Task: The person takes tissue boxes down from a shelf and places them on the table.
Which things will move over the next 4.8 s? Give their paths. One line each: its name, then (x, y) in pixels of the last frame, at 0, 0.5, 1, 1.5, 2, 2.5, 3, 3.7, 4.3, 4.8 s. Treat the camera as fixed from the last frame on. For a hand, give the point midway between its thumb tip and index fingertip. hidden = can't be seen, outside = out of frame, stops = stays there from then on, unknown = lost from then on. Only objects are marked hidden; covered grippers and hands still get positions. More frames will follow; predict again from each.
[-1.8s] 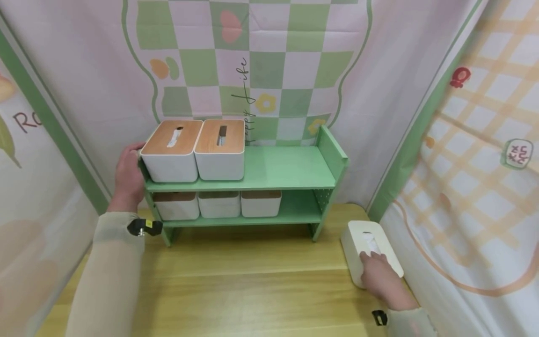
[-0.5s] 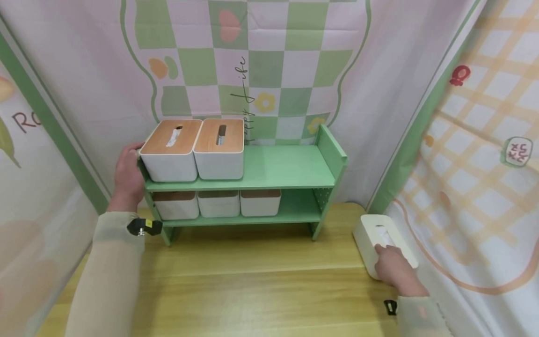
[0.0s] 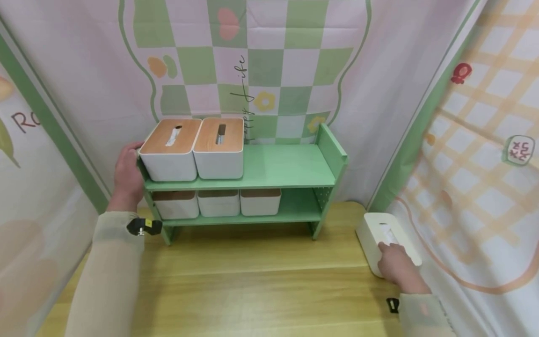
right hand: (394, 250) (394, 250) (395, 251) (394, 252) (395, 250) (370, 235) (325, 212) (275, 183) (248, 164) (251, 160)

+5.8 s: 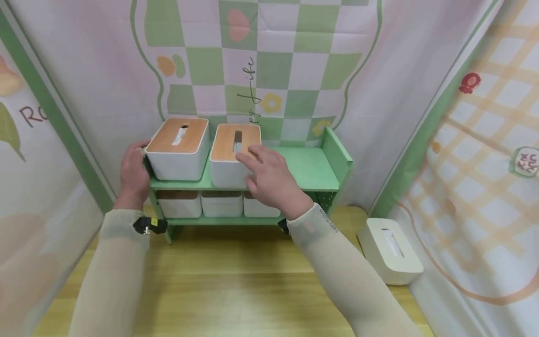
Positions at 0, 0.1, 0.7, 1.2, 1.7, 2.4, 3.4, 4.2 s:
white tissue box with wooden lid: (235, 154) (238, 154) (244, 157) (262, 159) (271, 162) (276, 167) stops
right hand: (254, 164) (255, 164) (260, 165) (277, 169) (286, 173) (293, 180) (292, 182) (323, 175)

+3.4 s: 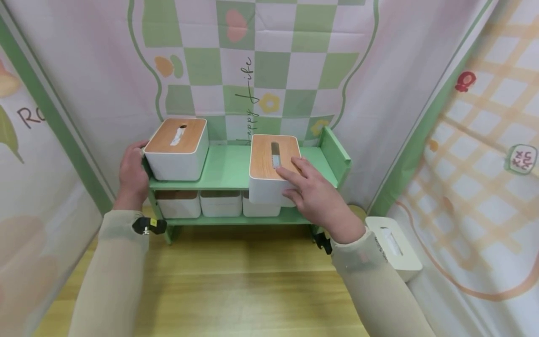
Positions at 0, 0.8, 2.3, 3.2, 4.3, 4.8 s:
white tissue box with wooden lid: (275, 168) (276, 168) (278, 170) (284, 173) (297, 203) (300, 214)
right hand: (291, 182) (321, 174) (311, 169) (313, 172) (329, 201) (331, 213)

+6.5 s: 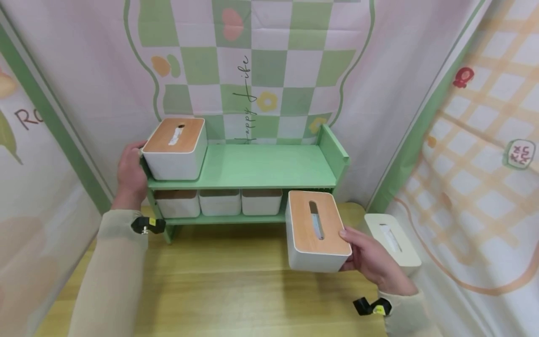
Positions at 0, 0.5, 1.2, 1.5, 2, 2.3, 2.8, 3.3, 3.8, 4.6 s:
white tissue box with wooden lid: (317, 229) (326, 239) (330, 251) (330, 260) (330, 266) (332, 265) (334, 265) (332, 264) (338, 264) (351, 255)
right hand: (348, 228) (358, 237) (362, 250) (361, 257) (361, 264) (362, 263) (363, 258) (339, 270) (338, 280) (351, 267)

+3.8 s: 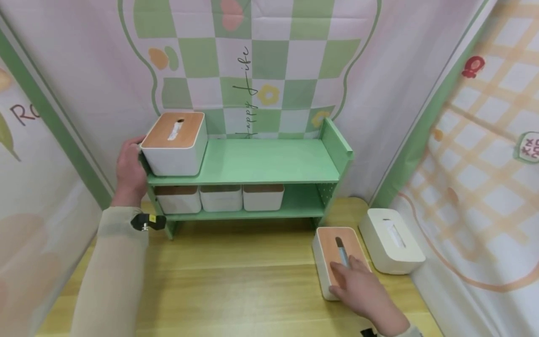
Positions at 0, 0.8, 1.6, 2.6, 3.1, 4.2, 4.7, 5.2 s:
white tissue box with wooden lid: (341, 261) (354, 251) (357, 241) (356, 239) stops
right hand: (341, 276) (355, 263) (358, 251) (359, 239) (375, 157) (358, 144) (365, 144) (369, 139)

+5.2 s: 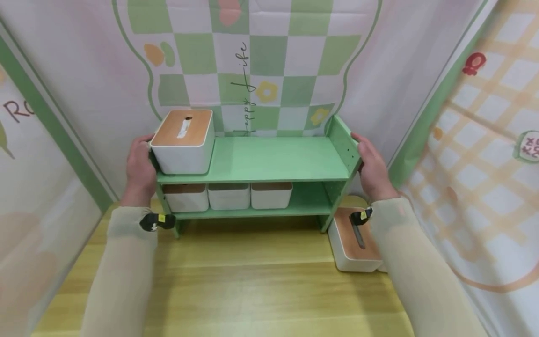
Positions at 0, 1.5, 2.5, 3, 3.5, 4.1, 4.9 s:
white tissue box with wooden lid: (183, 140) (186, 139) (196, 146) (200, 151) (198, 152) (197, 155) (195, 158)
left hand: (159, 138) (204, 145) (211, 155) (206, 155) (179, 157) (176, 158) (180, 162)

